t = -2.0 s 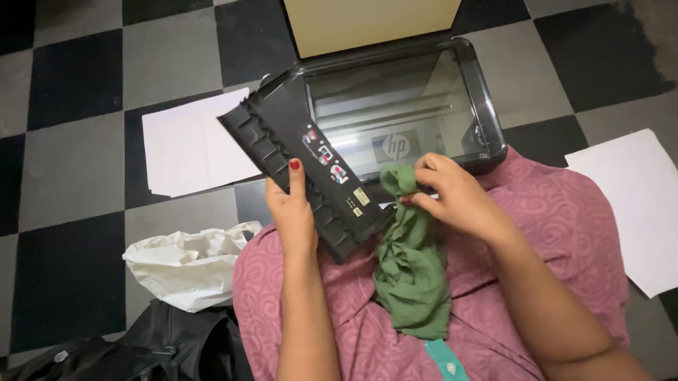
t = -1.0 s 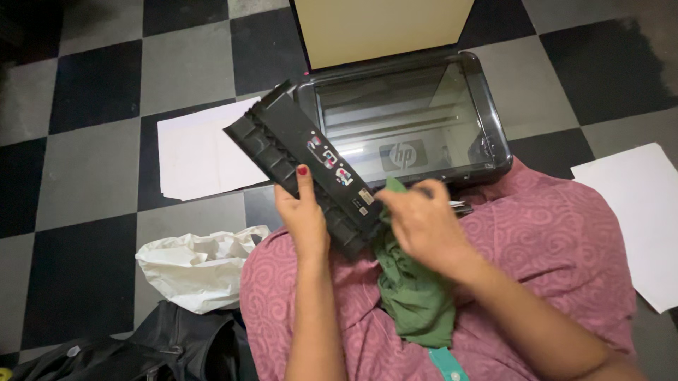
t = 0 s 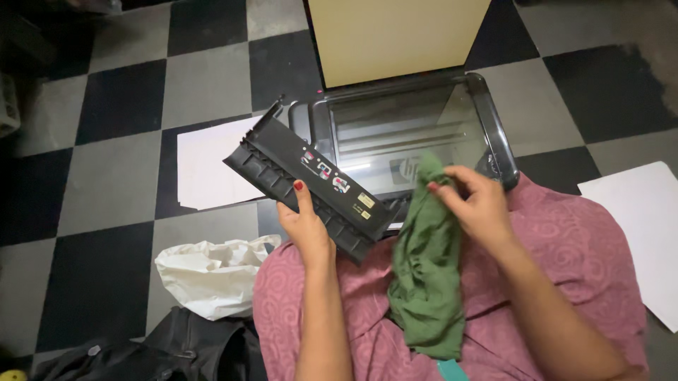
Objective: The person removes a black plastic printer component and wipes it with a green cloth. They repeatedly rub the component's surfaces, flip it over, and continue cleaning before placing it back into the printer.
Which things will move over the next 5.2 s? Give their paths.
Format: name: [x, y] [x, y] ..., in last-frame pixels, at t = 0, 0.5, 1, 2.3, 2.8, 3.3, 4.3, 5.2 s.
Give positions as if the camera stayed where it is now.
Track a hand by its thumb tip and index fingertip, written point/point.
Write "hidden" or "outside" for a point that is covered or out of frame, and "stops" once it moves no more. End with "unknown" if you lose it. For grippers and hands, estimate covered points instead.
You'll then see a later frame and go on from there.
black plastic printer panel: [311, 188] [305, 198] [295, 199] [402, 238] [423, 225] [406, 214] [414, 221] [399, 221]
green cloth: [428, 270] [430, 298] [429, 294] [445, 302] [445, 300] [445, 295] [446, 283] [445, 297]
left hand: [297, 184]/[299, 182] [283, 192]/[288, 184] [271, 197]/[278, 187] [394, 261]/[381, 241] [429, 237]/[418, 229] [417, 224]/[406, 221] [397, 232]/[394, 225] [378, 226]/[369, 229]
right hand: [437, 193]/[441, 177] [420, 235]/[411, 192] [426, 215]/[420, 182] [447, 235]/[447, 220] [445, 232]/[441, 221] [450, 230]/[449, 226] [485, 217]/[470, 206] [451, 231]/[443, 221]

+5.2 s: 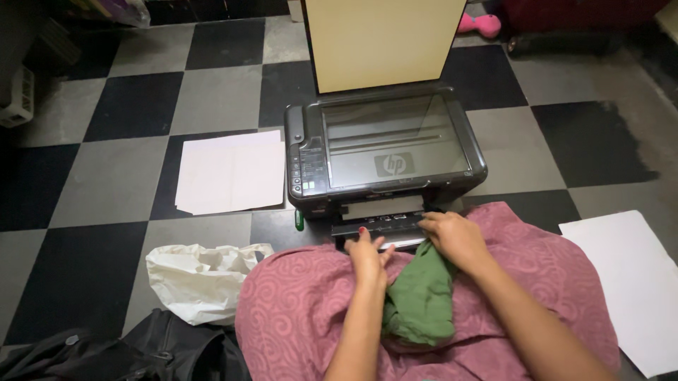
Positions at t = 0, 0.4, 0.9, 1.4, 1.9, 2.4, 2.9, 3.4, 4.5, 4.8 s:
green cloth: [422, 298] [418, 304] [420, 295] [423, 292] [422, 288] [421, 290] [422, 290] [445, 280] [437, 292] [438, 288]
printer paper tray with white sheets: [397, 244] [392, 232] [383, 214] [384, 199] [386, 199] [388, 216] [393, 216] [392, 227] stops
left hand: [364, 229]/[355, 234] [323, 213]/[298, 225] [309, 216]/[293, 219] [355, 216]/[339, 200] [367, 222]/[333, 196] [353, 231]/[320, 201] [356, 225]/[343, 198] [374, 223]/[344, 197] [342, 200]/[345, 191] [345, 205]/[342, 189]
right hand: [431, 235]/[424, 226] [431, 247]/[427, 240] [425, 217]/[431, 203] [420, 196]/[434, 190] [424, 200]/[434, 187] [433, 219]/[438, 207] [433, 219]/[429, 188] [549, 176]/[545, 166] [444, 191]/[444, 171] [446, 193]/[447, 165]

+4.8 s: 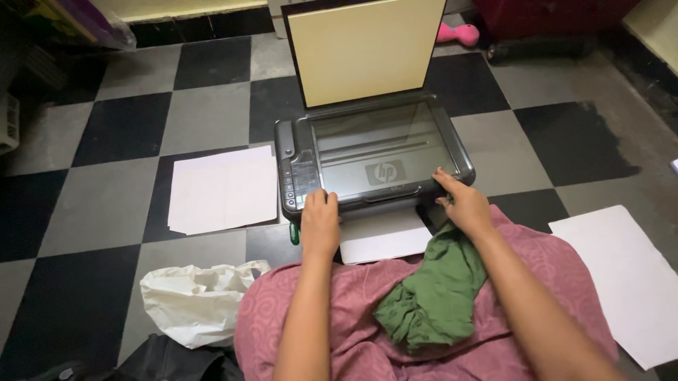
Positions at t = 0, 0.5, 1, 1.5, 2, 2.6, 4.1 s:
green cloth: [435, 296] [435, 293] [430, 302] [432, 293] [434, 300] [427, 291] [421, 284]
black HP printer: [373, 158] [372, 158] [372, 158] [373, 159] [374, 163] [368, 143] [364, 135]
printer paper tray with white sheets: [383, 238] [383, 238] [384, 241] [384, 235] [385, 238] [370, 213] [366, 223]
left hand: [337, 218]/[333, 202] [327, 215]/[323, 193] [337, 247]/[325, 252] [350, 255]/[331, 244] [331, 214]/[332, 223] [319, 188]/[315, 191] [315, 187]/[310, 160]
right hand: [437, 201]/[436, 174] [452, 208]/[460, 202] [433, 255]/[435, 222] [432, 250]/[435, 239] [430, 244]/[435, 235] [410, 225]/[420, 207] [412, 183]/[419, 154]

